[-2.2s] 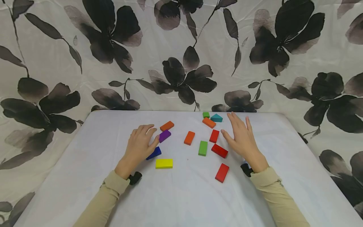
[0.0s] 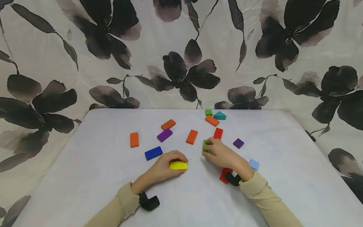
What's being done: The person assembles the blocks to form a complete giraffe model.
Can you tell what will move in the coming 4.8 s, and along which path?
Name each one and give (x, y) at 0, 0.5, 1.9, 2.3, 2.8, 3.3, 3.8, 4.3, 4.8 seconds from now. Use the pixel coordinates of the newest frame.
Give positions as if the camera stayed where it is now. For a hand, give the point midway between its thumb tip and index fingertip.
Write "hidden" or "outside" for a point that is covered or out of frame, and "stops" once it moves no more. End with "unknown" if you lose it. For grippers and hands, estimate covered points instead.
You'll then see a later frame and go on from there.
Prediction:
green rectangular block: (205, 147) (205, 147) (201, 155) (201, 159) (200, 162) (198, 165) stops
right hand: (197, 151) (198, 152) (194, 152) (194, 157) (192, 161) (190, 164) stops

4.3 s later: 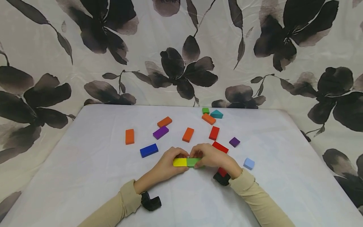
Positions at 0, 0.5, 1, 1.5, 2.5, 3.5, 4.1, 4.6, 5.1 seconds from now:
red rectangular block: (222, 172) (222, 172) (222, 172) (222, 172) (222, 172) (222, 173) (214, 177) (200, 179) (195, 173)
right hand: (187, 162) (187, 162) (188, 162) (187, 162) (200, 145) (216, 172) (207, 177) (193, 178) (187, 169)

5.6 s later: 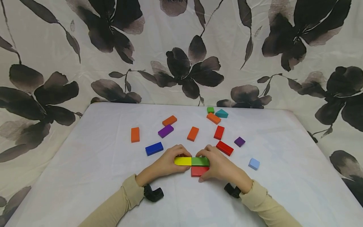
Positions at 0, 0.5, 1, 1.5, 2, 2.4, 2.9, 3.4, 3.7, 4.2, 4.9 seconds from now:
dark blue rectangular block: (154, 149) (154, 149) (154, 149) (154, 149) (154, 149) (154, 149) (154, 149) (154, 149) (155, 149) (154, 164) (176, 174)
left hand: (185, 162) (186, 162) (186, 162) (186, 162) (186, 162) (186, 161) (186, 162) (169, 147) (151, 148) (149, 164) (170, 171)

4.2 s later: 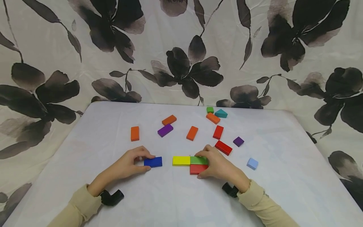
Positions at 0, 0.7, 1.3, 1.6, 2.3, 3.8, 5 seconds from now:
dark blue rectangular block: (153, 162) (175, 173) (180, 170) (182, 169) (182, 169) (181, 169) (184, 168)
left hand: (149, 162) (169, 170) (178, 164) (180, 163) (180, 165) (179, 165) (187, 165)

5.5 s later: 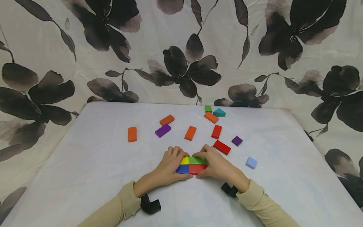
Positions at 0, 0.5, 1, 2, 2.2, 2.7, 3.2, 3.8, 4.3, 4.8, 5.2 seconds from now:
red rectangular block: (222, 147) (222, 147) (222, 147) (222, 147) (222, 147) (221, 148) (223, 154) (219, 177) (208, 189) (204, 187) (204, 185)
right hand: (188, 165) (188, 165) (188, 166) (188, 166) (190, 163) (215, 146) (217, 156) (212, 182) (201, 192) (196, 190) (198, 184)

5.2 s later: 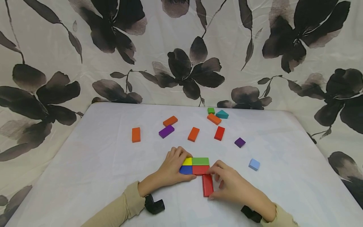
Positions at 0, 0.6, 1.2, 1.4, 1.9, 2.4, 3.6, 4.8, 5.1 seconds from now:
light blue square block: (254, 165) (254, 165) (254, 165) (254, 165) (254, 165) (254, 165) (254, 165) (245, 183) (237, 193)
right hand: (201, 184) (201, 180) (201, 181) (201, 181) (201, 179) (198, 175) (229, 157) (236, 185) (228, 195)

